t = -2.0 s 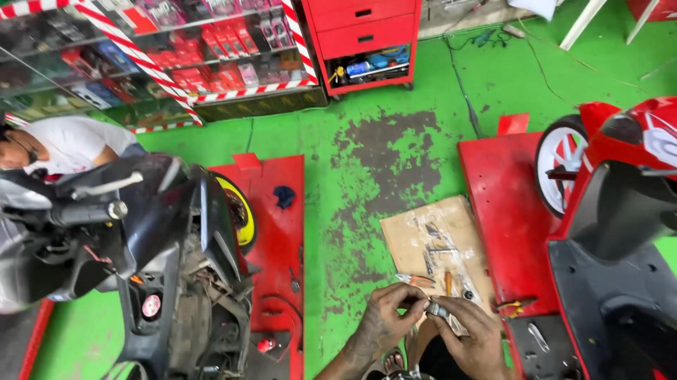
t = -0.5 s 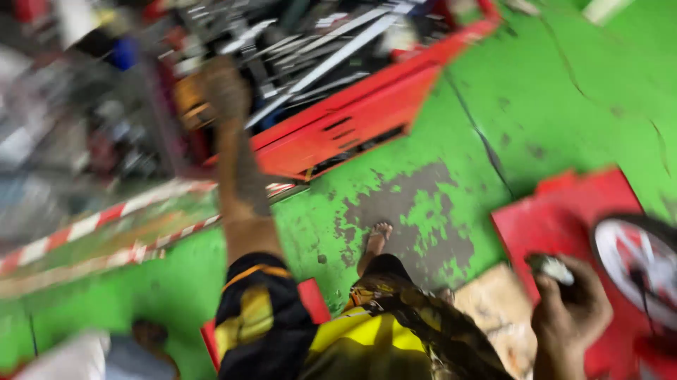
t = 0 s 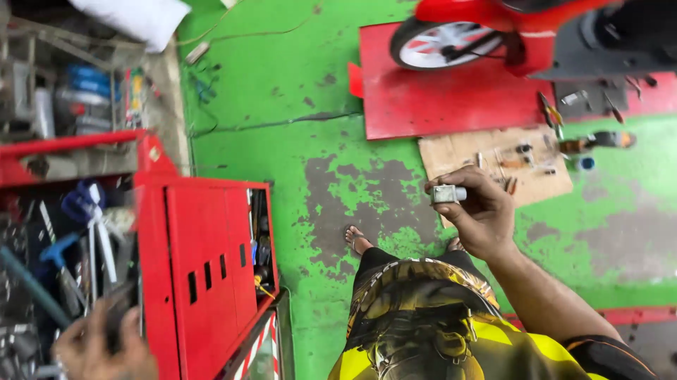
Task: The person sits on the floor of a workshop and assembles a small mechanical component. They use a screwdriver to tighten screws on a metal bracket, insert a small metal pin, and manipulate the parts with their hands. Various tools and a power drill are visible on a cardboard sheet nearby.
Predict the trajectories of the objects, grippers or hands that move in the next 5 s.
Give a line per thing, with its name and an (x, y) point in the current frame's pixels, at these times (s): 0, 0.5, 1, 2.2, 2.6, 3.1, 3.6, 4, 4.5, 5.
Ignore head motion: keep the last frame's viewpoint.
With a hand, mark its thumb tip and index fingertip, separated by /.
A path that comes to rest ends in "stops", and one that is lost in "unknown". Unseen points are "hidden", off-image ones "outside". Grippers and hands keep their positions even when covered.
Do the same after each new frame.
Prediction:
long screwdriver with dark handle: (116, 317) outside outside outside outside outside outside outside outside outside
small metal hinge bracket: (447, 194) outside outside outside outside outside outside outside outside outside
left hand: (134, 305)/(104, 302) outside outside outside outside outside outside outside outside outside
right hand: (439, 206)/(445, 182) outside outside outside outside outside outside outside outside outside

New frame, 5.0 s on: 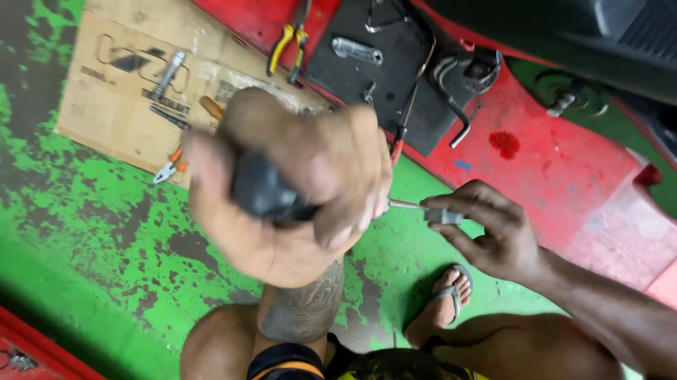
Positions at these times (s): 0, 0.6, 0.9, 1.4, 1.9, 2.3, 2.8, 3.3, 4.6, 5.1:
long screwdriver with dark handle: (301, 194) (394, 204) (385, 235) (404, 245) (391, 255) (398, 253) (413, 246) (406, 242) (487, 197) (491, 203)
small metal hinge bracket: (442, 216) (556, 208) (583, 207) (594, 218) (572, 235) (552, 227) (572, 223) (557, 222) (527, 187) (533, 192)
left hand: (193, 151)/(311, 193) (319, 225)/(330, 158) (334, 264)/(363, 229) (372, 285)/(385, 248) (373, 273)/(390, 238) (372, 273)/(382, 233) (360, 272)/(385, 236) (358, 251)/(387, 232) (391, 108)/(399, 108) (410, 108)/(407, 113)
right hand: (435, 226)/(431, 200) (545, 231)/(582, 199) (595, 226)/(586, 191) (607, 237)/(609, 205) (583, 251)/(584, 223) (561, 245)/(561, 214) (583, 246)/(585, 209) (563, 235)/(576, 206) (529, 205)/(528, 168) (530, 209)/(541, 180)

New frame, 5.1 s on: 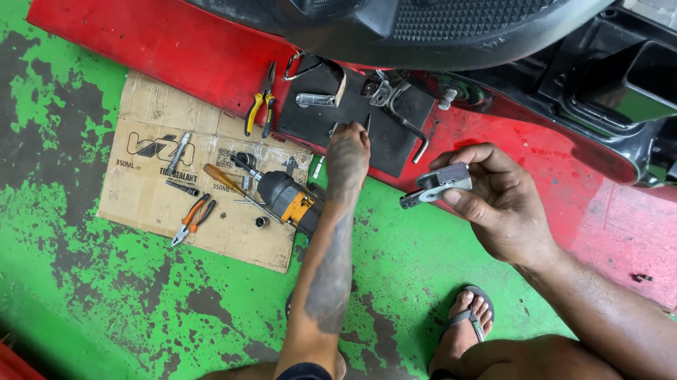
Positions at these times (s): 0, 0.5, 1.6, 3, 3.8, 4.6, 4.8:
long screwdriver with dark handle: (414, 197) hidden hidden (389, 207) hidden (412, 204) (414, 203)
small metal hinge bracket: (449, 179) (439, 191) (426, 190) (431, 203) (419, 196) (429, 175) (452, 171)
small flat metal plate with hole: (437, 192) hidden hidden hidden hidden (420, 185) (449, 185)
left hand: (367, 135)/(366, 140) (415, 201)/(420, 194) (407, 191)/(415, 189) (381, 226)/(369, 195) (380, 225)/(380, 207) (375, 184)/(375, 181) (385, 162)/(383, 158)
right hand: (449, 195)/(454, 167) (431, 209)/(453, 179) (425, 204)/(431, 179) (437, 216)/(444, 188) (422, 209)/(428, 183) (434, 181)/(444, 161) (458, 169)/(451, 153)

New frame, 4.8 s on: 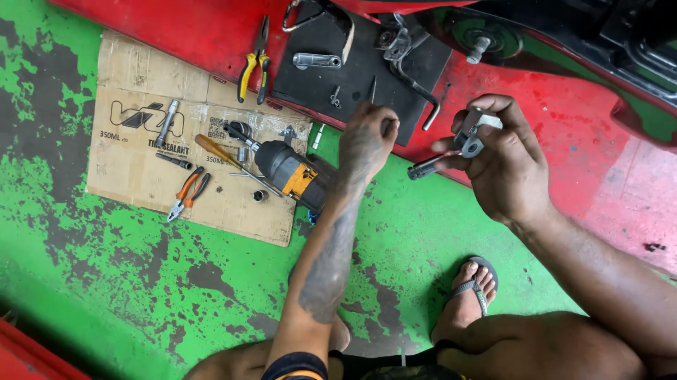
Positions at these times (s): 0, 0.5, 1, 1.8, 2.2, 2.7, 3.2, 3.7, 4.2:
long screwdriver with dark handle: (432, 166) (446, 155) (363, 185) (284, 254) (286, 260) (307, 254) (305, 238) (307, 242) (313, 244)
small metal hinge bracket: (476, 130) (499, 114) (506, 141) (451, 189) (443, 200) (449, 212) (437, 208) (433, 209) (440, 205)
small flat metal plate with hole: (472, 146) (494, 133) hidden hidden hidden hidden hidden hidden hidden
left hand: (394, 124)/(392, 120) (416, 144)/(414, 126) (349, 203)/(344, 178) (243, 287)/(244, 258) (241, 290)/(245, 264) (282, 279)/(278, 247) (283, 253)/(272, 224) (292, 262)/(279, 223) (313, 276)/(294, 232)
right hand: (484, 127)/(475, 109) (502, 127)/(487, 100) (499, 156)/(487, 131) (448, 212)/(427, 191) (440, 218)/(420, 207) (450, 233)/(428, 214) (438, 227)/(417, 208) (433, 225)/(413, 210) (441, 224)/(421, 207)

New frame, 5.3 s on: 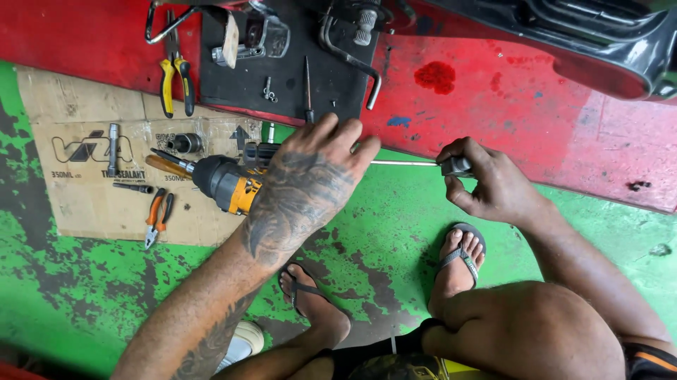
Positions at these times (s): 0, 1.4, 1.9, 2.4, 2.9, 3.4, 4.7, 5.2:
long screwdriver with dark handle: (344, 160) (397, 105) stops
small metal hinge bracket: (456, 166) (472, 142) (437, 156) (429, 150) (416, 154) (414, 155) (423, 174) (434, 178)
small flat metal plate with hole: hidden hidden hidden (418, 164) hidden hidden (377, 177) (377, 182)
left hand: (342, 162)/(354, 151) (443, 145)/(458, 125) (341, 118)/(341, 114) (391, 154)/(380, 128) (403, 162)/(399, 154) (395, 163)/(393, 156) (414, 176)/(411, 168) (418, 178)/(415, 167)
right hand: (450, 179)/(444, 160) (467, 156)/(451, 140) (432, 171)/(419, 157) (423, 158)/(422, 129) (418, 167)/(415, 130) (419, 174)/(416, 133) (413, 192)/(425, 169) (432, 214)/(441, 162)

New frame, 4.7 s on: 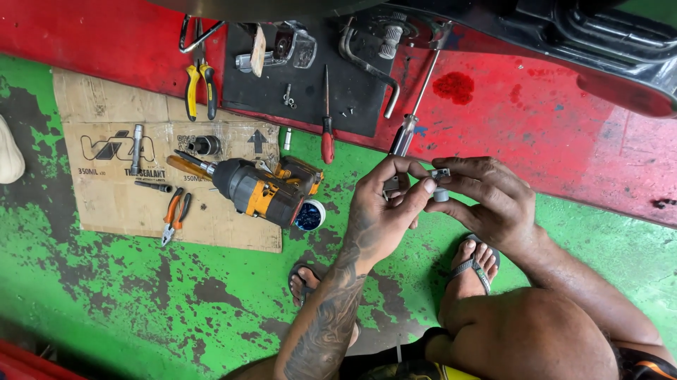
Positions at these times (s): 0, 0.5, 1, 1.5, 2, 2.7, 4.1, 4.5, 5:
small metal hinge bracket: (439, 184) (449, 188) (470, 167) (469, 162) (479, 177) (447, 156) (446, 159) (432, 169) (437, 169)
silver metal footpeg: (255, 60) (255, 60) (255, 60) (255, 60) (265, 56) (407, 190) (406, 174) (397, 175) (398, 185)
small flat metal plate with hole: (392, 185) (393, 190) (345, 153) (359, 127) stops
left hand: (430, 186)/(427, 177) (434, 188)/(432, 177) (346, 162)/(348, 137) (301, 87)/(300, 69) (270, 72)/(270, 47) (416, 197)/(406, 170) (429, 173)/(425, 157) (416, 171)/(415, 160) (412, 181)/(415, 169)
right hand: (428, 201)/(441, 179) (446, 223)/(457, 172) (474, 186)/(477, 143) (475, 181)/(477, 139) (482, 197)/(490, 153) (442, 171)/(464, 138) (454, 167)/(462, 147) (482, 150)/(462, 144) (443, 180)/(436, 161)

